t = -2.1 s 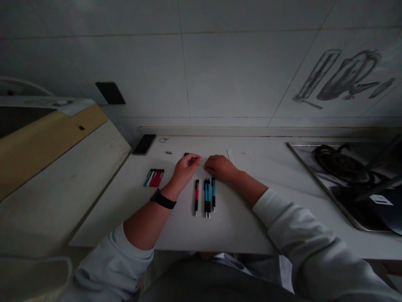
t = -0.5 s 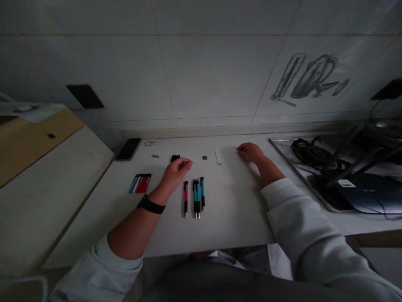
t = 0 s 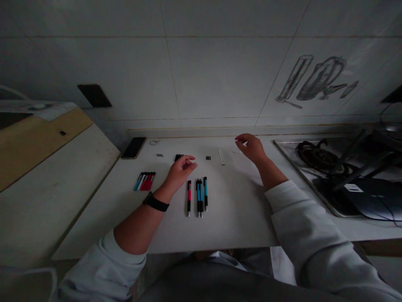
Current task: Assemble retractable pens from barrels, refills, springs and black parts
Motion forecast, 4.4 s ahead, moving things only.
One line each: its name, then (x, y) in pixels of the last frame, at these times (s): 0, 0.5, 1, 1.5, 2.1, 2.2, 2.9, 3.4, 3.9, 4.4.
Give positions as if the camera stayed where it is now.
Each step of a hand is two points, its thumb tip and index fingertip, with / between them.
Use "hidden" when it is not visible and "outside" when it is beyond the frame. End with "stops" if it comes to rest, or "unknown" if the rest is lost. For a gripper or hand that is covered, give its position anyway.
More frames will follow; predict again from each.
black pen grip: hidden (188, 165) (188, 165) (192, 168) (202, 167) (204, 164) (203, 165) (204, 165) (203, 165) (207, 162)
silver pen tip: (194, 162) (194, 163) (194, 163) (194, 165) (195, 167) (198, 165) (196, 166) (197, 166) (197, 166) (177, 152)
left hand: (196, 165)/(195, 160) (198, 166)/(196, 161) (198, 166)/(197, 162) (200, 170)/(198, 163) (202, 172)/(200, 162) (199, 169)/(198, 164) (197, 166)/(196, 172) (198, 166)/(197, 172) (197, 164)/(197, 170) (180, 153)/(179, 152)
right hand: (237, 143)/(235, 141) (214, 160)/(213, 159) (214, 161)/(212, 158) (214, 158)/(212, 157) (206, 166)/(207, 172) (209, 163)/(209, 170) (207, 165)/(208, 169) (206, 167)/(206, 167) (207, 168)/(207, 165) (210, 165)/(209, 162)

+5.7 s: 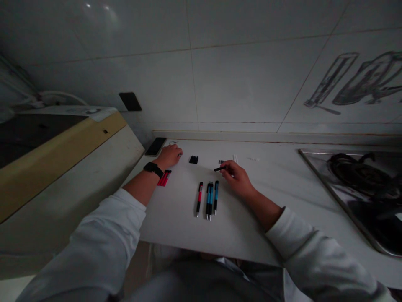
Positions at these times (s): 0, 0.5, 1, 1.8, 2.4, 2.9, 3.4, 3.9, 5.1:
blue pen barrel: (217, 192) (217, 192) (217, 192) (217, 192) (217, 192) (217, 192) (220, 196) (216, 175) (212, 165)
black pen grip: (219, 169) (218, 169) (218, 172) (199, 158) stops
black pen grip: (215, 205) (215, 205) (215, 205) (215, 205) (215, 205) (215, 205) (218, 204) (210, 170) (222, 166)
silver pen tip: (215, 212) (215, 212) (215, 212) (215, 212) (215, 212) (215, 212) (215, 212) hidden (228, 166)
left hand: (180, 157)/(183, 156) (198, 165)/(204, 157) (215, 180)/(224, 170) (199, 165)/(201, 157) (198, 165)/(201, 159) (207, 160)/(207, 155) (209, 170)/(210, 169) (212, 174)/(215, 168) (204, 165)/(204, 164)
right hand: (222, 171)/(221, 168) (221, 170)/(220, 167) (220, 172)/(222, 160) (222, 169)/(222, 162) (222, 170)/(221, 163) (218, 183)/(215, 184) (221, 189)/(220, 186) (219, 181)/(220, 176) (226, 166)/(225, 166)

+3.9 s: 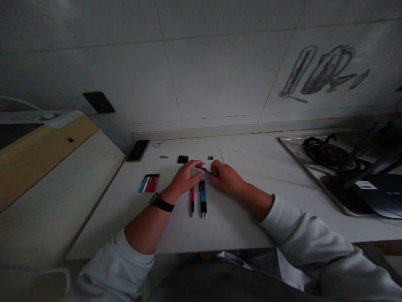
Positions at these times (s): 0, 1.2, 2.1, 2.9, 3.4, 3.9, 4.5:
blue pen barrel: (207, 172) (202, 162) (201, 162) (201, 162) (202, 163) (204, 166) (190, 169)
black pen grip: (200, 168) (212, 162) (213, 162) (213, 162) (215, 165) (217, 169) (223, 167)
left hand: (203, 172)/(204, 165) (193, 163)/(193, 162) (192, 162)/(192, 161) (193, 163)/(193, 162) (194, 163)/(194, 163) (195, 165)/(195, 164) (187, 165)/(189, 164)
right hand: (211, 178)/(211, 172) (216, 162)/(215, 161) (217, 161)/(216, 165) (215, 164)/(215, 162) (213, 169)/(214, 165) (213, 168)/(212, 169) (218, 169)/(216, 170)

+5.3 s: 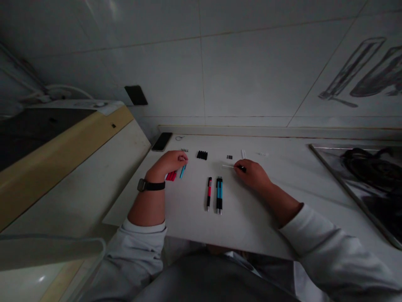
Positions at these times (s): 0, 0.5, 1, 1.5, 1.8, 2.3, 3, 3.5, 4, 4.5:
blue pen barrel: (183, 170) (179, 176) (177, 177) (178, 173) stops
black pen grip: (242, 168) (242, 169) (242, 167) (232, 171) (226, 169) (222, 169) (214, 167) stops
white pen refill: (229, 165) (229, 166) (228, 165) (232, 158) (235, 162) (237, 160) (248, 158) stops
silver pen tip: hidden hidden hidden (232, 178) (226, 175) (216, 170) hidden hidden hidden hidden
left hand: (186, 162)/(187, 162) (185, 167)/(183, 166) (182, 168)/(181, 167) (218, 168)/(217, 165) (228, 173)/(224, 168) (225, 173)/(227, 168) (222, 168)/(221, 169) stops
right hand: (237, 169)/(234, 169) (237, 169)/(234, 169) (236, 168)/(234, 168) (231, 164)/(232, 167) (230, 165)/(232, 166) (235, 161)/(237, 162) (255, 154)/(255, 148) (251, 158)/(250, 155) stops

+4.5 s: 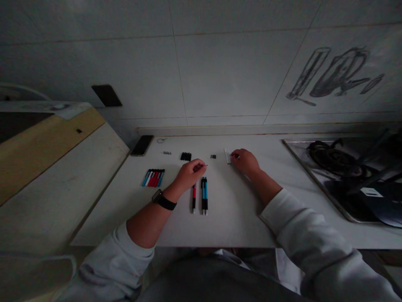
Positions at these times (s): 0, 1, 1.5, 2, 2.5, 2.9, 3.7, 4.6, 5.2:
black pen grip: (198, 168) (195, 165) (195, 164) (195, 165) (195, 164) (195, 164) (189, 162) (192, 163) (193, 164)
small pen spring: hidden (213, 148) (217, 156) (217, 156) (216, 156) (216, 156) hidden (215, 156) (215, 156)
left hand: (206, 168)/(205, 169) (203, 162)/(203, 164) (203, 163)/(203, 164) (203, 163)/(203, 164) (203, 163)/(202, 164) (203, 163)/(203, 164) (198, 160)/(198, 161) (201, 161)/(200, 162) (202, 163)/(202, 163)
right hand: (234, 158)/(232, 156) (216, 145)/(214, 146) (219, 153)/(217, 154) (220, 155)/(218, 155) (219, 155)/(217, 155) (219, 155)/(217, 155) (209, 165)/(203, 164) (256, 143)/(254, 140) (251, 152)/(247, 145)

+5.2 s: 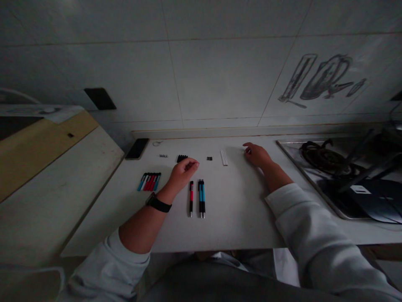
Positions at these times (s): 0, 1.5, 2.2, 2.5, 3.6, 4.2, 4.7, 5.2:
black pen grip: (189, 166) (206, 165) (206, 167) (205, 167) (207, 164) (208, 165) (207, 165) (206, 168)
silver pen tip: hidden (199, 164) (199, 168) (198, 167) (197, 164) (157, 155) stops
left hand: (198, 165)/(198, 165) (199, 168)/(199, 164) (199, 168)/(200, 171) (198, 167)/(199, 171) (195, 163)/(195, 167) (155, 160)/(157, 160) (158, 159)/(159, 159) (169, 158)/(170, 154)
right hand: (246, 153)/(243, 146) (212, 164)/(213, 169) (211, 164)/(213, 173) (210, 165)/(211, 171) (211, 167)/(211, 163) stops

